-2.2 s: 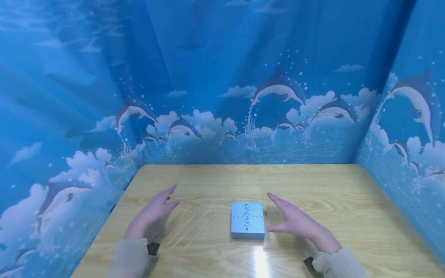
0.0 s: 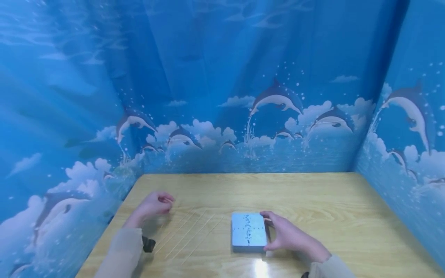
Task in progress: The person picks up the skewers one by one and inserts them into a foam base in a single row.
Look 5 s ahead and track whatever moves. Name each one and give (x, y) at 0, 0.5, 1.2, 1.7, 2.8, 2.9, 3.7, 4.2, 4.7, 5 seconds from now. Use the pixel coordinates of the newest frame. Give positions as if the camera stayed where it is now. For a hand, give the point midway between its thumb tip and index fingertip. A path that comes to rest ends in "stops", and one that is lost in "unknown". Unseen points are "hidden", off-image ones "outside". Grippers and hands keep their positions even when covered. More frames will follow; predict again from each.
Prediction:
thin wooden skewer: (172, 204) (216, 196) (252, 202) (260, 206) (266, 207) stops
left hand: (172, 205) (216, 198) (253, 203) (261, 206) (266, 208) (267, 208) (267, 208) (266, 207) (262, 205) (237, 193)

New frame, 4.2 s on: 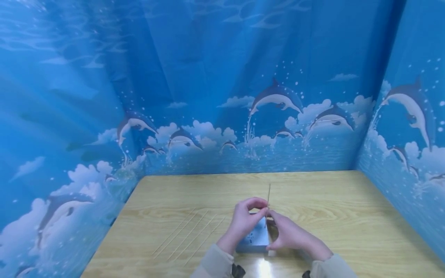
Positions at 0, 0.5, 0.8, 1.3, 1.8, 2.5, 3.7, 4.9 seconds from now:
left hand: (268, 207) (263, 205) (238, 193) (194, 188) (178, 197) (177, 210) (180, 221) (178, 217)

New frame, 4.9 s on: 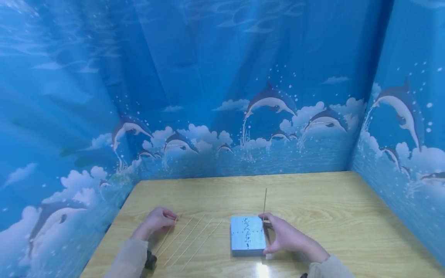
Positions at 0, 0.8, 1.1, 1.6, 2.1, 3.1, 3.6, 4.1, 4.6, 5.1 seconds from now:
thin wooden skewer: (168, 234) (195, 213) (206, 207) (215, 205) (228, 204) (252, 205) (257, 207) stops
left hand: (174, 222) (199, 209) (208, 206) (217, 202) (229, 201) (254, 200) (259, 202) (259, 202) (261, 207) (260, 206)

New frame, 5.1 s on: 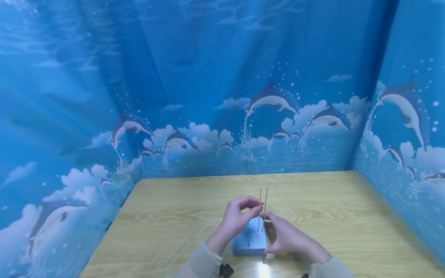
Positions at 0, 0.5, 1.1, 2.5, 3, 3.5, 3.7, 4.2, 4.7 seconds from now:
left hand: (261, 206) (261, 206) (262, 208) (205, 198) (184, 209) (176, 219) (175, 220) (172, 224) (174, 228)

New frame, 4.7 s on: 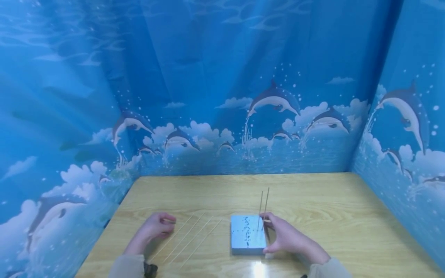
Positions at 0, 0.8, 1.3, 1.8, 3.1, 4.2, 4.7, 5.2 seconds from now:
thin wooden skewer: (172, 238) (173, 237) (173, 235) (171, 234) (178, 230) (225, 205) (237, 205) (248, 207)
left hand: (173, 226) (176, 230) (175, 230) (173, 230) (184, 213) (225, 200) (236, 199) (249, 203)

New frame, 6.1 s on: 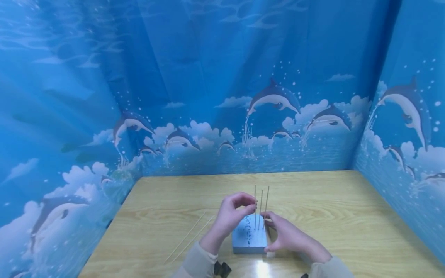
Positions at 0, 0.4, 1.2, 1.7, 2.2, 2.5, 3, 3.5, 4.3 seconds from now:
left hand: (256, 204) (256, 205) (257, 205) (257, 206) (256, 207) (256, 207) (255, 206) (255, 207) (219, 197)

